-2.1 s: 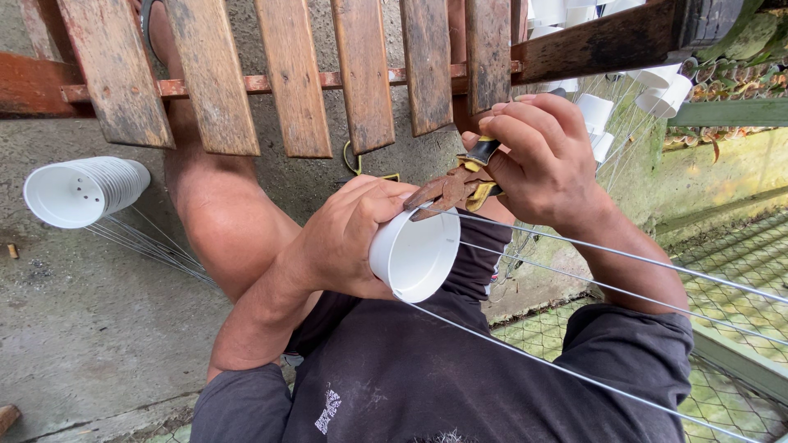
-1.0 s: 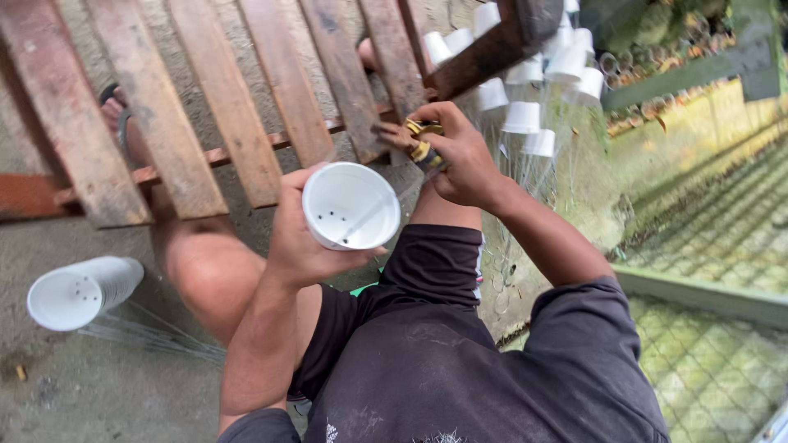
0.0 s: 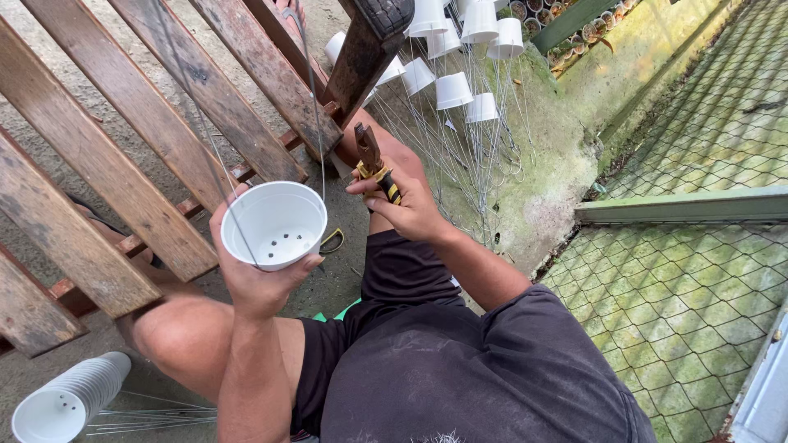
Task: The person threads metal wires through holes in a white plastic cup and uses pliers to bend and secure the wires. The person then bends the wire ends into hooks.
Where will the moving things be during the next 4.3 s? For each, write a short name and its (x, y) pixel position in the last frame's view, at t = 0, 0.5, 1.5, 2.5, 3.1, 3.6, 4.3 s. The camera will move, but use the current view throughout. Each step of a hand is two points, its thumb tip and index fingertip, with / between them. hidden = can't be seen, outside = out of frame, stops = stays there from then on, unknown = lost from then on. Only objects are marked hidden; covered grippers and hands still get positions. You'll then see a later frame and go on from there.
white plastic cup: (273, 226) (257, 218) (257, 207) (298, 211) (316, 204) (303, 228) (305, 243)
rusty pliers with yellow and black handles: (374, 167) (319, 147) (334, 147) (347, 138) (354, 127) (365, 127) (336, 165)
three-strand metal wire hanger: (222, 111) (189, 108) (190, 105) (382, 151) (434, 137) (426, 180) (430, 205)
left hand: (319, 263)/(242, 194) (301, 253)/(220, 194) (306, 253)/(244, 171) (338, 260)/(246, 179) (342, 238)/(251, 187) (337, 246)/(253, 200) (338, 254)/(254, 206)
right hand: (369, 201)/(355, 191) (308, 181)/(284, 176) (313, 181)/(296, 170) (344, 177)/(328, 170) (351, 160)/(342, 167) (349, 151)/(351, 142) (334, 137)/(321, 131)

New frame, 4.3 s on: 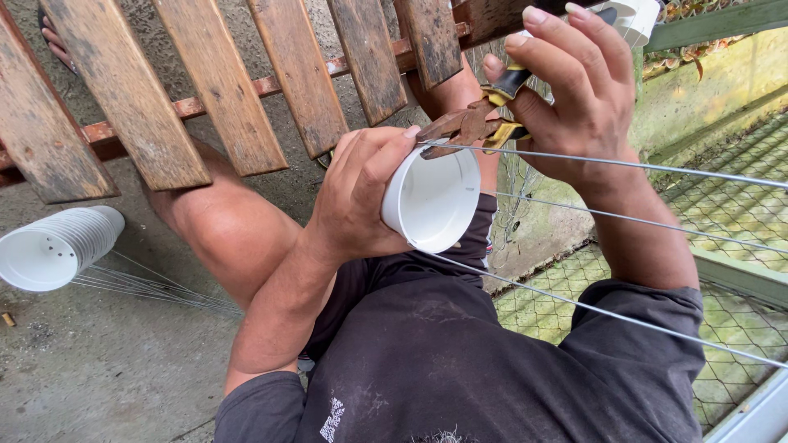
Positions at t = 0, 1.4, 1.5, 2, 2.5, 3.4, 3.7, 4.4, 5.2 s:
white plastic cup: (431, 197) (436, 212) (435, 212) (436, 216) (440, 219) (439, 221) (439, 222) (440, 221) (415, 182)
rusty pliers with yellow and black handles: (492, 117) (502, 129) (501, 128) (498, 135) (496, 136) (502, 139) (502, 140) (502, 140) (491, 84)
three-strand metal wire hanger: (622, 218) (627, 246) (628, 249) (632, 256) (651, 271) (639, 269) (639, 269) (641, 268) (603, 189)
left hand: (446, 216)/(408, 137) (449, 217)/(426, 159) (447, 221)/(426, 159) (445, 230)/(424, 163) (446, 234)/(430, 168) (451, 237)/(433, 172) (450, 241)/(434, 172) (451, 240)/(432, 174) (436, 219)/(391, 131)
right hand: (508, 82)/(498, 69) (508, 83)/(521, 75) (502, 79)/(524, 69) (498, 82)/(522, 71) (506, 99)/(525, 89) (500, 96)/(522, 83) (497, 100)/(521, 89) (505, 106)/(525, 94) (486, 90)/(479, 63)

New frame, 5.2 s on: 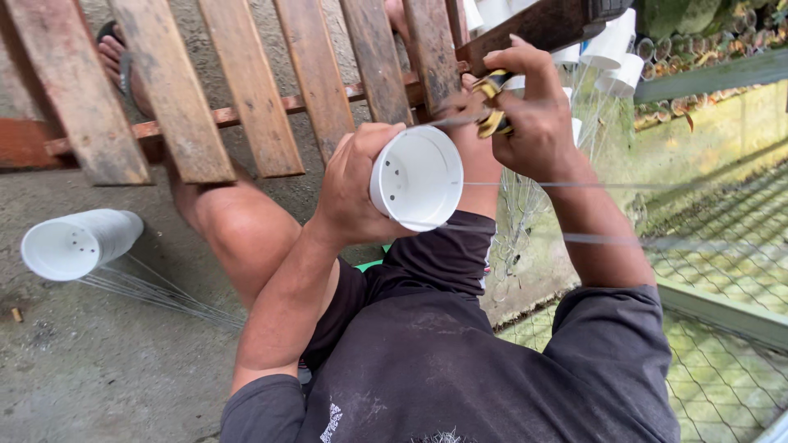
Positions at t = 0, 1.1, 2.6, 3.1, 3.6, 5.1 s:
white plastic cup: (416, 178) (346, 166) (419, 230) (423, 296) (428, 294) hidden
rusty pliers with yellow and black handles: (486, 106) (383, 66) (400, 71) stops
three-strand metal wire hanger: (579, 186) (312, 39) (406, 101) (351, 165) (419, 223) hidden
left hand: (434, 217)/(398, 129) (284, 181)/(337, 110) (361, 214)/(316, 96) unknown
right hand: (481, 108)/(474, 84) (369, 98)/(399, 63) (417, 270)/(410, 171) (420, 330)/(408, 252) (426, 332)/(421, 249) (738, 244)/(748, 236)

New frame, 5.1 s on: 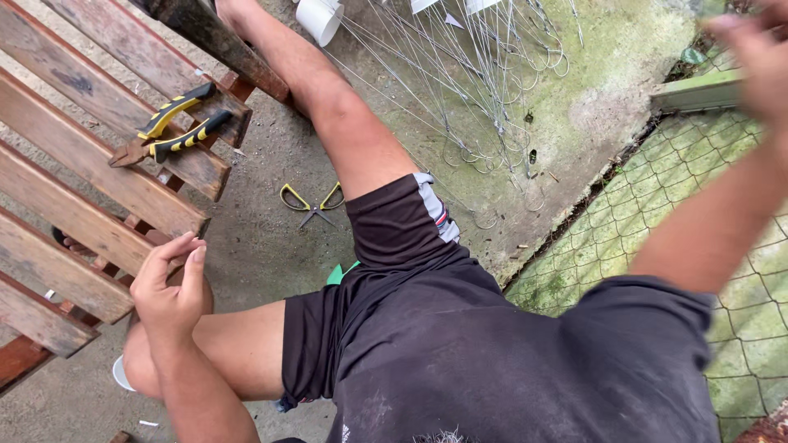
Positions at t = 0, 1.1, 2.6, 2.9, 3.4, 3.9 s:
three-strand metal wire hanger: hidden hidden (249, 414) outside outside hidden
left hand: (196, 247)/(188, 236) (238, 246)/(226, 233) (253, 418)/(249, 414) outside outside outside
right hand: (706, 27)/(713, 7) (352, 207)/(343, 195) (288, 288)/(281, 273) (288, 296)/(277, 283) (295, 301)/(294, 286) (296, 304)/(292, 287)

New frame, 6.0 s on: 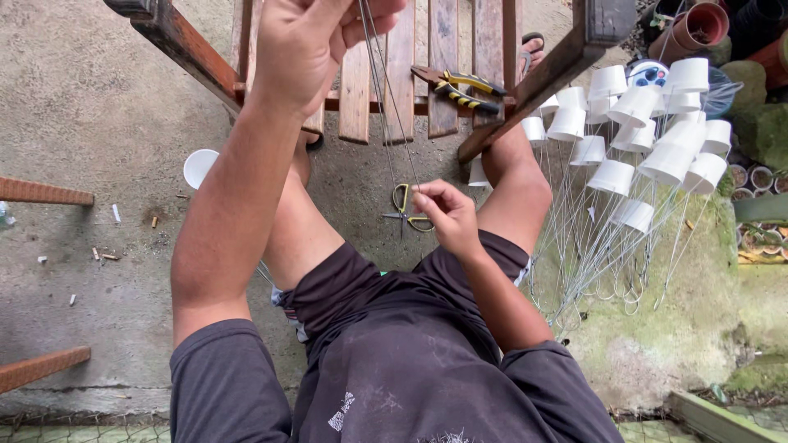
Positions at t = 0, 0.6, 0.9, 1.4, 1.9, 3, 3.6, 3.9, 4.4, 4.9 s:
three-strand metal wire hanger: (387, 111) (379, 73) (376, 74) (375, 78) (365, 71) (367, 71) (371, 87) (360, 82) (353, 75) (379, 60)
left hand: outside outside outside (360, 16)/(378, 23) (347, 19)/(358, 24) (377, 30)/(365, 31) (373, 50)/(371, 20) (355, 40)/(358, 27) (339, 16)/(351, 17) (349, 8)/(375, 1)
right hand: (421, 199)/(416, 192) (387, 153)/(397, 130) (387, 147)/(392, 136) (385, 122)/(390, 99) (376, 120)/(382, 110) (397, 104)/(408, 91) (366, 125)/(381, 120) (361, 126)/(373, 121) (370, 123)/(382, 118) (407, 125)/(419, 104)

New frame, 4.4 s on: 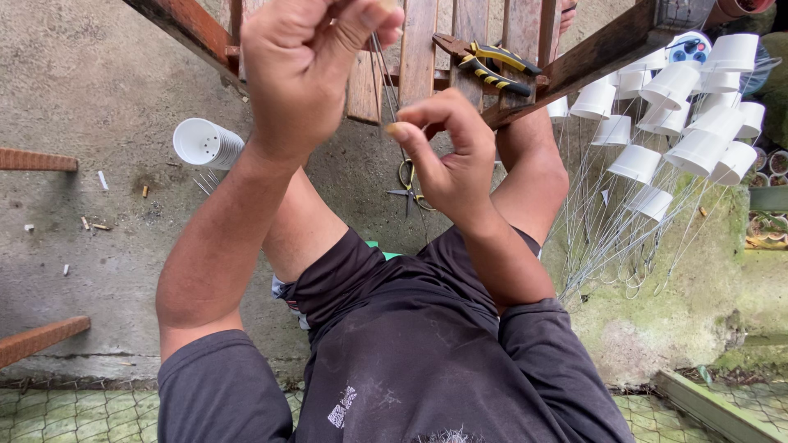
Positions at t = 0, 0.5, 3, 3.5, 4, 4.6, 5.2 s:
three-strand metal wire hanger: (382, 74) (423, 68) (415, 145) (411, 91) (395, 57) (398, 72) (403, 56)
left hand: (374, 6)/(388, 4) outside unknown
right hand: (396, 126)/(410, 120) (440, 131)/(456, 108) (436, 237)/(420, 227) (427, 100)/(416, 95) (408, 23)/(397, 23) (417, 32)/(407, 38) (416, 29)/(405, 40)

